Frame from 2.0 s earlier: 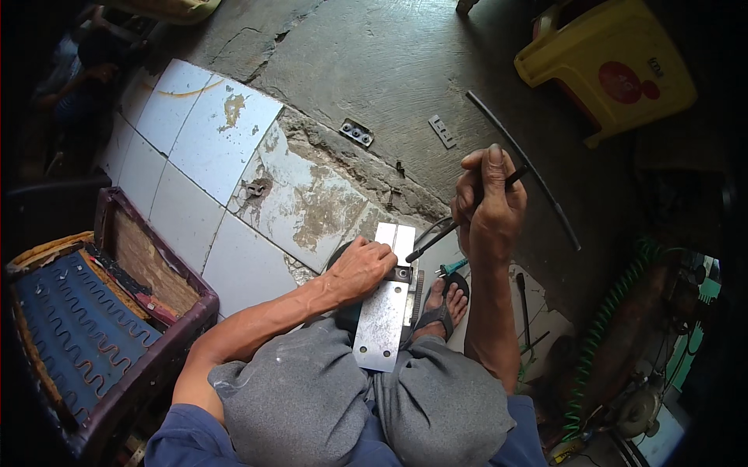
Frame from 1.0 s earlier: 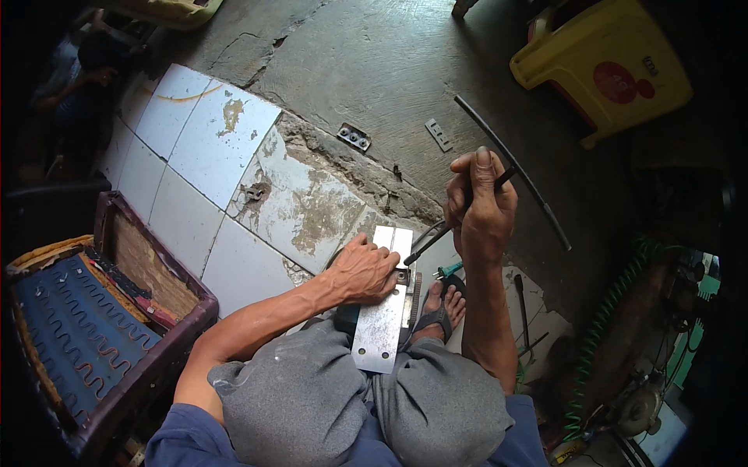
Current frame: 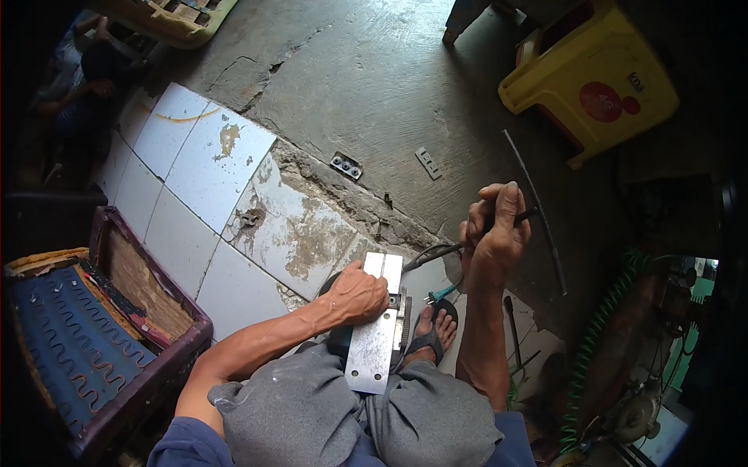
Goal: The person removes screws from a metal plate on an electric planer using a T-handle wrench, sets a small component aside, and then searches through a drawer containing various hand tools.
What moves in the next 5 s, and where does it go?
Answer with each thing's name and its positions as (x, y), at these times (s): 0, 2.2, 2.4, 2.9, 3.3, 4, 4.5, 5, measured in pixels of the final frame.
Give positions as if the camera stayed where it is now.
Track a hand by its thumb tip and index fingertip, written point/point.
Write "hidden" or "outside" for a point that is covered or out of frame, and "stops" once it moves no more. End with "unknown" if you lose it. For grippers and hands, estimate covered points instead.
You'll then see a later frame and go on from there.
black T-handle wrench: (482, 235) (484, 244) (439, 242) (387, 226) (379, 225) (366, 213) (350, 212) (351, 201)
left hand: (384, 293)/(370, 288) (375, 235)/(364, 235) (357, 247)/(346, 249) (313, 176)/(316, 167) (400, 176)/(399, 162) (392, 162)/(363, 153) (358, 173)/(331, 164) (309, 119)/(344, 137)
right hand: (516, 185)/(482, 192) (521, 190)/(489, 197) (457, 189)/(425, 204) (376, 179)/(361, 198) (370, 177)/(367, 174) (350, 177)/(343, 198) (348, 118)/(366, 126) (343, 143)/(364, 172)

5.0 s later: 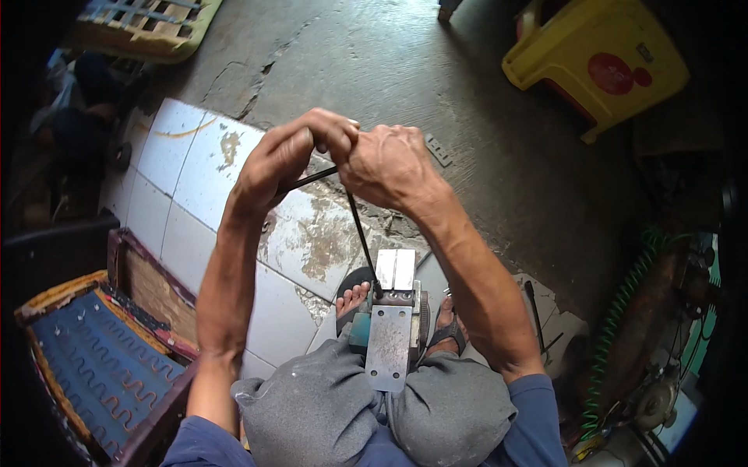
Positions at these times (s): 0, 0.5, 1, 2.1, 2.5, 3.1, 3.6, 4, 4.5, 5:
black T-handle wrench: (353, 208) (369, 212) (317, 223) (365, 230) (359, 229) (359, 230) (368, 228) (378, 239) (498, 203) (502, 244)
small dark screw: hidden hidden hidden hidden hidden hidden (377, 308) (378, 305) (374, 278) (370, 143)
left hand: (292, 132)/(336, 143) (215, 154)/(241, 225) (411, 231)/(396, 228) (379, 258)/(375, 249) (377, 262)/(373, 247) (379, 266)/(372, 254) (373, 291)/(366, 278) (377, 289)/(370, 284) (375, 267)/(372, 262) (364, 275)/(358, 271)
right hand: (340, 144)/(366, 172) (325, 154)/(349, 181) (258, 161)/(275, 188) (326, 217)/(327, 207) (322, 233)/(326, 215) (324, 236)/(329, 216) (330, 222)/(334, 209) (351, 196)/(343, 203) (481, 167)/(483, 171) (426, 265)/(427, 258)

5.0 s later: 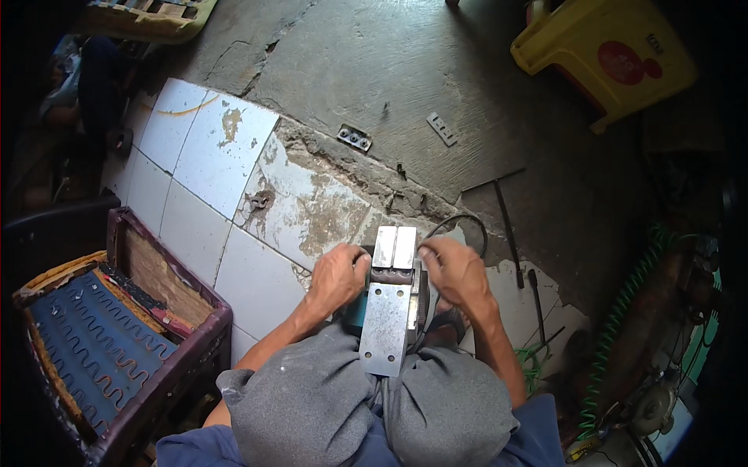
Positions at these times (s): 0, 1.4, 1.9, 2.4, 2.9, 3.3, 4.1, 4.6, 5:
dark three-hole clamp plate: (392, 277) (389, 276) (380, 276) (349, 150) (339, 134) stops
left hand: (365, 254)/(360, 251) (372, 267)/(373, 272) (361, 269)/(362, 270) (336, 207)/(335, 207) (383, 271)/(381, 261) (381, 272)/(379, 258) (372, 274)/(369, 259) (368, 279)/(377, 270) (369, 282)/(378, 270)
right hand: (429, 246)/(430, 240) (420, 288)/(407, 276) (415, 280)/(402, 266) (437, 254)/(436, 235) (424, 275)/(430, 268) (427, 274)/(431, 271) (414, 269)/(408, 265) (418, 273)/(411, 269) (413, 270)/(417, 270)

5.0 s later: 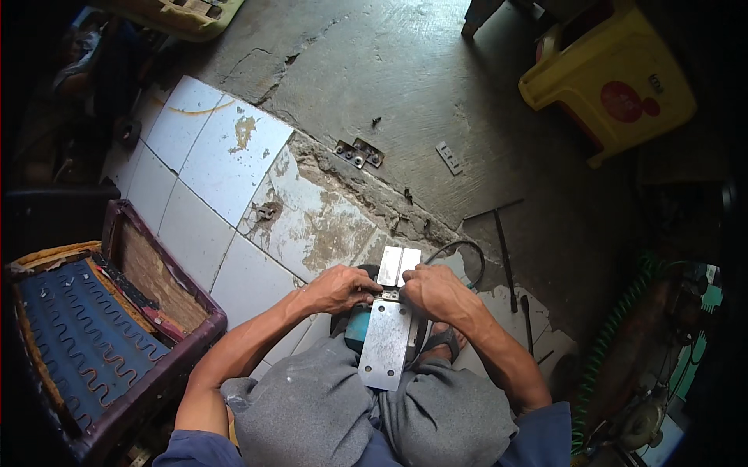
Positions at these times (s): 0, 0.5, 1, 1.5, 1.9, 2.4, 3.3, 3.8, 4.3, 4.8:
slotted silver planer blade: (449, 158) (449, 158) (449, 158) (449, 158) (449, 158) (449, 158) (449, 158) (447, 156) (337, 200) (331, 203)
slotted silver planer blade: (390, 294) (391, 292) (391, 293) (394, 298) (368, 221) (351, 244) (320, 216) (314, 213) (325, 209) (330, 211)
left hand: (369, 298)/(378, 288) (369, 291)/(379, 286) (365, 293)/(378, 286) (379, 295)/(377, 289) (352, 228)/(358, 240) (343, 227)/(351, 238) (337, 231)/(332, 236) (332, 227)/(328, 233) (339, 226)/(337, 232) (344, 228)/(343, 232)
right hand: (413, 289)/(417, 289) (416, 294)/(412, 290) (414, 294)/(411, 290) (417, 295)/(416, 290) (455, 242)/(450, 234) (431, 251)/(429, 245) (451, 188)/(458, 175) (449, 163)/(464, 162) (355, 197)/(353, 199) (348, 206)/(348, 208)

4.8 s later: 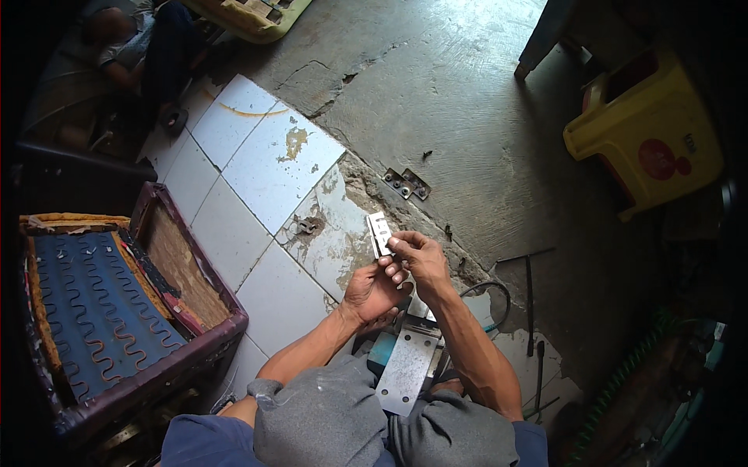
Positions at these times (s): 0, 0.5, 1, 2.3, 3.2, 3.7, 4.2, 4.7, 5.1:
teal electric planer: (413, 349) (413, 349) (414, 350) (535, 195) stops
slotted silver planer blade: (381, 233) (402, 243) (474, 325) (585, 221) (566, 385) outside outside outside outside
slotted silver planer blade: (374, 238) (396, 247) (466, 329) (579, 224) (537, 357) (521, 459) (510, 451) outside outside
angle grinder with green cord: hidden hidden hidden hidden (488, 448) (488, 448) (488, 448) (488, 448) (510, 426)
left hand: (385, 256)/(384, 261) (396, 261)/(393, 280) (413, 321)/(395, 316) (463, 165)/(460, 166) (450, 272)/(460, 267) (499, 282)/(499, 278) (534, 456)/(538, 448) (480, 455)/(502, 456) (502, 417)/(523, 410)
right hand: (393, 236)/(392, 238) (400, 251)/(399, 246) (466, 321)/(468, 318) (576, 223)/(573, 219) (537, 368)/(533, 364) (530, 464)/(525, 455) (512, 454)/(511, 447) outside outside

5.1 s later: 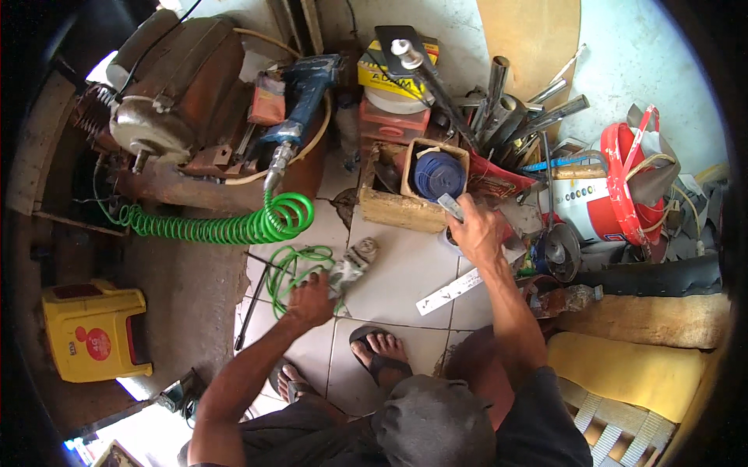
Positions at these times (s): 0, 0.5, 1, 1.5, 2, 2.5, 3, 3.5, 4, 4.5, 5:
slotted silver planer blade: (451, 207) (502, 325) (475, 325) (474, 212) (435, 232) (428, 203) (421, 180) (432, 176) (444, 170) (457, 164) (452, 164)
slotted silver planer blade: (450, 209) (502, 328) (474, 327) (473, 214) (434, 234) (427, 205) (421, 181) (432, 177) (444, 171) (457, 165) (451, 165)
angle grinder with green cord: (348, 269) (248, 302) (211, 309) (211, 309) (211, 309) hidden hidden hidden hidden hidden hidden
small cardboard box of blue discs: (436, 174) (480, 297) (476, 305) (483, 306) stops
wooden box with sandpaper: (401, 190) (401, 190) (401, 190) (415, 189) (380, 227) (243, 315) (225, 318) (227, 319) (226, 321) (223, 320) (218, 319)
left hand: (337, 299)/(322, 270) (243, 328)/(230, 301) (220, 332)/(203, 312) (325, 292)/(334, 269) (366, 265)/(359, 253) (251, 354)/(233, 343) (239, 352)/(221, 345) (238, 350)/(223, 346) (238, 352)/(221, 345) (236, 352)/(220, 348) (232, 349)/(216, 346)
right hand: (450, 212)/(459, 201) (485, 321)/(500, 315) (472, 323)/(483, 320) (454, 212)/(472, 207) (422, 237)/(433, 240) (389, 180)/(392, 186) (406, 171)/(403, 178) (440, 158)/(440, 166) (443, 157)/(443, 162) (436, 157)/(454, 140) (432, 159)/(443, 142)

